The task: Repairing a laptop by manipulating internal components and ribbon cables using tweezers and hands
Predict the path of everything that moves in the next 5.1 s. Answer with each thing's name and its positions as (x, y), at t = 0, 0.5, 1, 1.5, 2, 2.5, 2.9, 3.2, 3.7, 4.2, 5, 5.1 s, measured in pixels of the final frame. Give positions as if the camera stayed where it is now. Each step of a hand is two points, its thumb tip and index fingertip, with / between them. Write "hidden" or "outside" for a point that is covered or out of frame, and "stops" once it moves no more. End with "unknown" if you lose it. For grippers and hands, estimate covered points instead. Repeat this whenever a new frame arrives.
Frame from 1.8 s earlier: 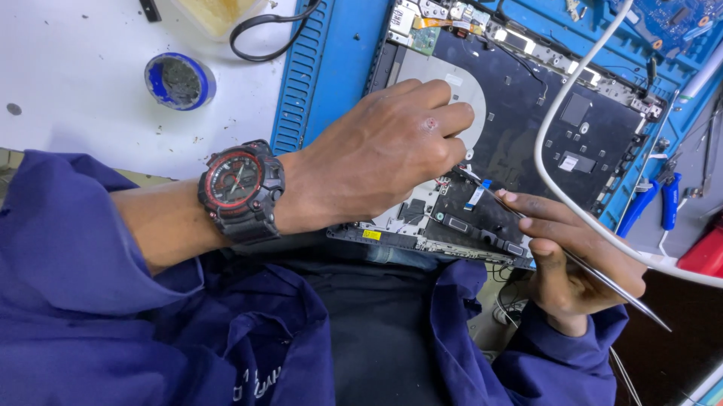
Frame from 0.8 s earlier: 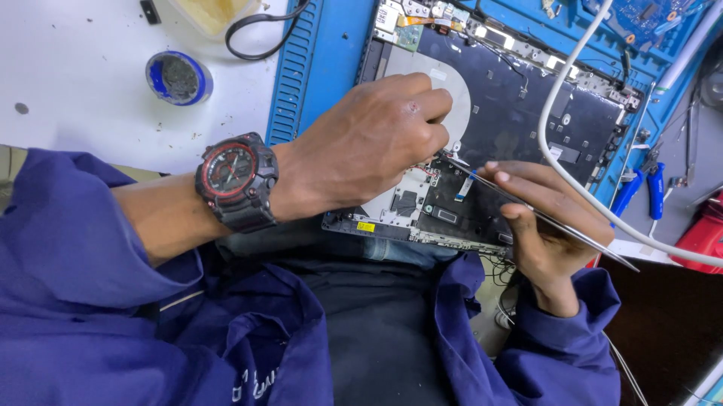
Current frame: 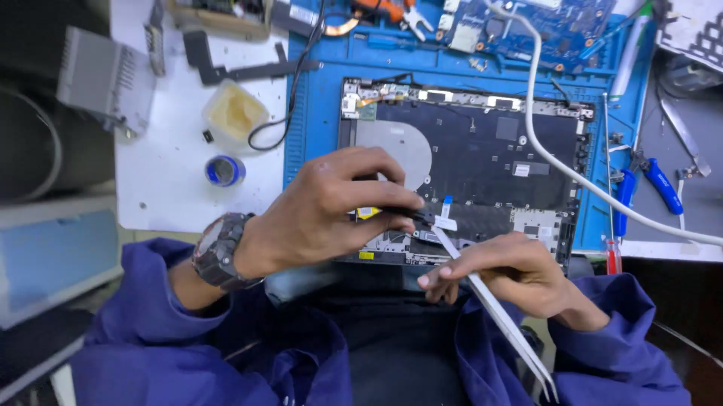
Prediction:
curved metal tweezers: (497, 312) (515, 331) (504, 295) (495, 268) (509, 292) (459, 267) (443, 266) (442, 266) (516, 280) (560, 274) (499, 259) (497, 259)
black plastic laptop speaker module: (398, 211) (513, 362) (582, 286) (446, 237) (473, 264) (439, 277) (402, 247) (400, 241) (423, 223) (423, 217) (414, 211) (411, 211)
left hand: (414, 223)/(419, 204) (569, 390)/(543, 346) outside (402, 248)/(462, 259) (407, 244)/(466, 259) (367, 260)/(420, 266) (338, 250)/(395, 256) (334, 242)/(393, 252) (394, 220)/(423, 198) (424, 220)/(425, 209) (412, 204)/(415, 203) (410, 203)/(414, 204)
right hand: (469, 269)/(440, 271) (519, 341)/(518, 322) (554, 310)/(538, 277) (507, 273)/(490, 258) (541, 311)/(509, 266) (484, 280)/(467, 263) (485, 279)/(452, 261) (482, 279)/(451, 260) (530, 278)/(520, 264) (560, 285)/(568, 276) (476, 239)/(472, 226) (473, 239)/(469, 229)

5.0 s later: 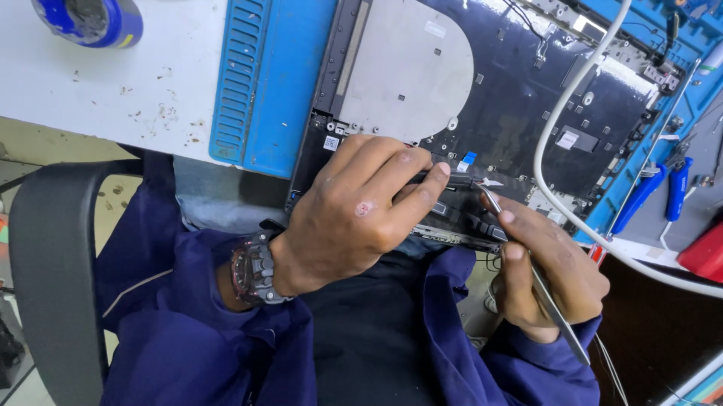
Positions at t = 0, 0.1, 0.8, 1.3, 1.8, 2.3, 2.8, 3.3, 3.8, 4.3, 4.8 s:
curved metal tweezers: (534, 274) (530, 272) (518, 277) (563, 262) (600, 326) (488, 269) (501, 265) (509, 268) (587, 250) (536, 309) (528, 320)
black plastic laptop speaker module: (435, 179) (431, 178) (450, 179) (452, 186) (458, 185) (458, 172) (457, 170) (456, 171) (462, 180) (483, 202) (481, 214)
left hand: (435, 167)/(441, 166) (434, 166)/(438, 168) (440, 159)/(434, 169) (440, 161)/(429, 180) (441, 170)/(441, 173) (446, 163)/(442, 164) (446, 158)/(440, 168) (445, 159)/(439, 172) (445, 167)/(447, 169) (476, 197)/(469, 181) (474, 221)/(468, 204)
right hand: (511, 240)/(502, 215) (507, 238)/(496, 216) (498, 234)/(487, 214) (509, 212)/(493, 199) (555, 277)/(547, 251) (479, 226)/(473, 213) (481, 220)/(478, 212) (484, 222)/(476, 207) (489, 197)/(483, 190) (495, 252)/(490, 238) (497, 278)/(500, 255)

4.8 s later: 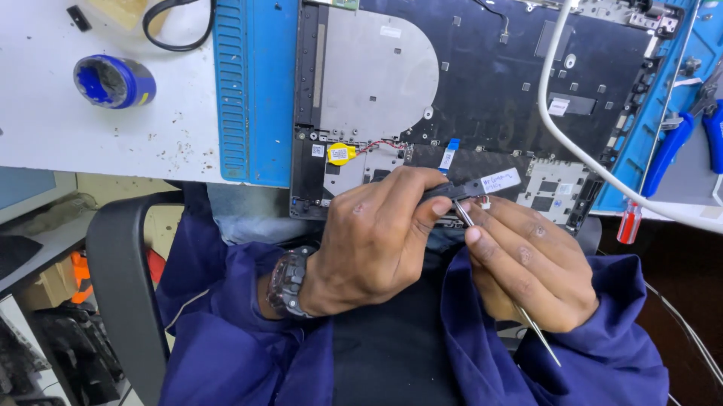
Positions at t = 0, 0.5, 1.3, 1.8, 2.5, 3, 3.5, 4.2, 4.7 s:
curved metal tweezers: (508, 288) (511, 301) (517, 297) (549, 307) (524, 306) (525, 348) (498, 245) (459, 207) (457, 210)
black plastic laptop speaker module: (450, 192) (442, 208) (438, 201) (440, 203) (445, 200) (400, 180) (400, 168) (408, 174) (418, 183)
left hand: (440, 199)/(439, 184) (446, 217)/(451, 200) (438, 218)/(439, 199) (454, 217)/(456, 171) (464, 227)/(441, 165) (417, 195)/(381, 161) (417, 188)/(392, 134) (413, 190)/(411, 144) (414, 190)/(415, 163)
right hand: (476, 251)/(474, 228) (492, 266)/(487, 249) (484, 260)/(482, 239) (490, 245)/(489, 215) (480, 248)/(505, 239) (510, 338)/(495, 300) (473, 256)/(489, 220) (474, 215)/(469, 200) (486, 231)/(469, 204)

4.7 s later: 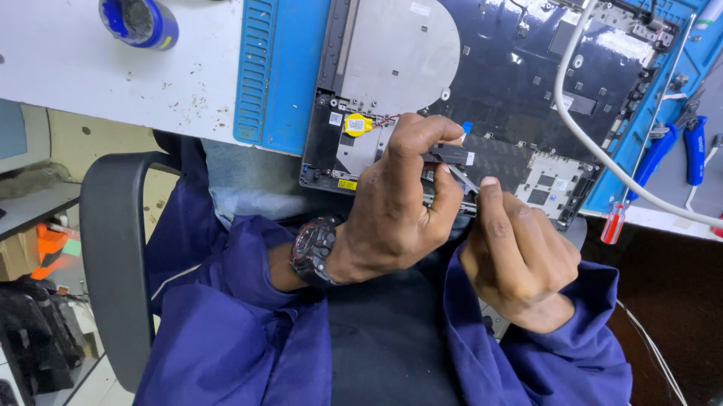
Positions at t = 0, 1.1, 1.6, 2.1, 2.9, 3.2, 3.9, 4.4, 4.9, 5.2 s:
curved metal tweezers: (474, 188) (479, 202) (485, 209) (475, 209) (494, 217) (492, 216) (518, 238) (519, 230) (513, 232) (542, 224)
black plastic laptop speaker module: (445, 155) (470, 187) (468, 194) (474, 199) (485, 206) (479, 206) (477, 213) (472, 216) (476, 216) (455, 179)
left hand: (438, 164)/(448, 131) (478, 207)/(482, 139) (477, 212)/(471, 127) (479, 208)/(492, 170) (488, 216)/(468, 176) (487, 223)/(460, 179) (476, 232)/(470, 170) (473, 220)/(482, 206) (473, 222)/(483, 197) (458, 192)/(443, 161)
right hand: (501, 210)/(488, 182) (528, 220)/(491, 210) (502, 226)/(503, 202) (490, 220)/(486, 211) (528, 217)/(510, 207) (522, 216)/(505, 207) (537, 247)/(532, 228) (572, 248)/(530, 229) (560, 231)/(528, 228) (550, 231)/(564, 205)

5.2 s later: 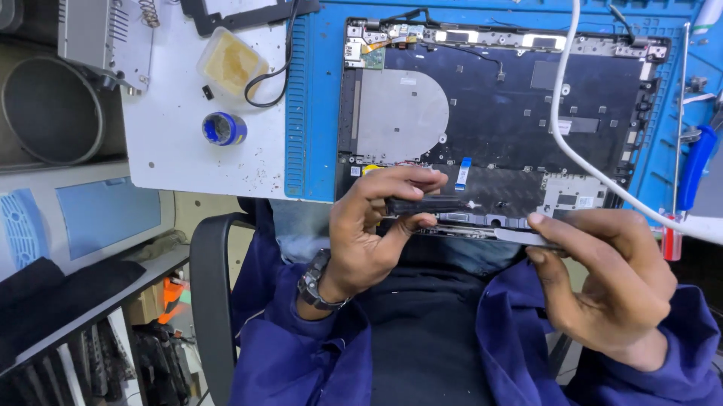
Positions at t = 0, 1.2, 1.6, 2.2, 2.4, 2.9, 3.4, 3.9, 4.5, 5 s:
curved metal tweezers: (529, 239) (499, 226) (516, 225) (538, 208) (548, 176) (513, 230) (457, 250) (452, 248) (544, 218) (521, 140)
black plastic laptop speaker module: (427, 206) (415, 159) (412, 160) (413, 163) (418, 163) (419, 161) (416, 162) (420, 162) (457, 199) (491, 244)
left hand: (432, 216)/(414, 194) (402, 164)/(409, 162) (401, 161)/(405, 163) (402, 165)/(405, 166) (404, 166)/(408, 165) (402, 165)/(408, 165) (401, 164)/(409, 166) (403, 164)/(410, 163) (416, 214)/(425, 190) (457, 243)/(470, 232)
right hand: (536, 245)/(546, 220) (493, 221)/(496, 210) (507, 217)/(517, 204) (525, 196)/(524, 192) (536, 163)/(529, 167) (467, 196)/(466, 189) (442, 218)/(441, 200) (437, 210)/(436, 199) (544, 171)/(560, 154) (485, 276)/(488, 224)

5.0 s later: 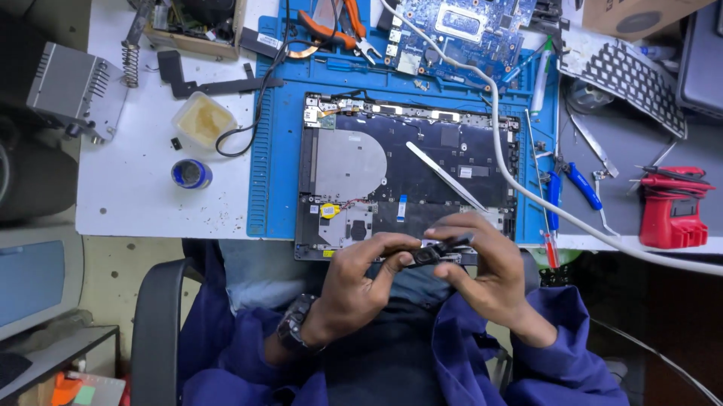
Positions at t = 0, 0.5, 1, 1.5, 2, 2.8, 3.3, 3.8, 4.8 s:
black plastic laptop speaker module: (435, 250) (441, 263) (437, 260) (431, 255) (436, 259) (446, 265) (452, 268) (455, 256) (446, 252)
left hand: (409, 254)/(418, 245) (448, 266)/(454, 241) (435, 254)/(449, 240) (426, 252)/(438, 240) (430, 253)/(442, 243) (449, 276)/(450, 272) (449, 292)/(445, 254) (442, 269)/(446, 251) (447, 253)/(449, 243)
right hand: (435, 273)/(431, 236) (442, 274)/(428, 260) (438, 274)/(434, 252) (435, 264)/(428, 250) (439, 269)/(438, 246) (445, 294)/(466, 289) (466, 272)/(496, 253) (458, 272)/(490, 241) (443, 285)/(464, 243)

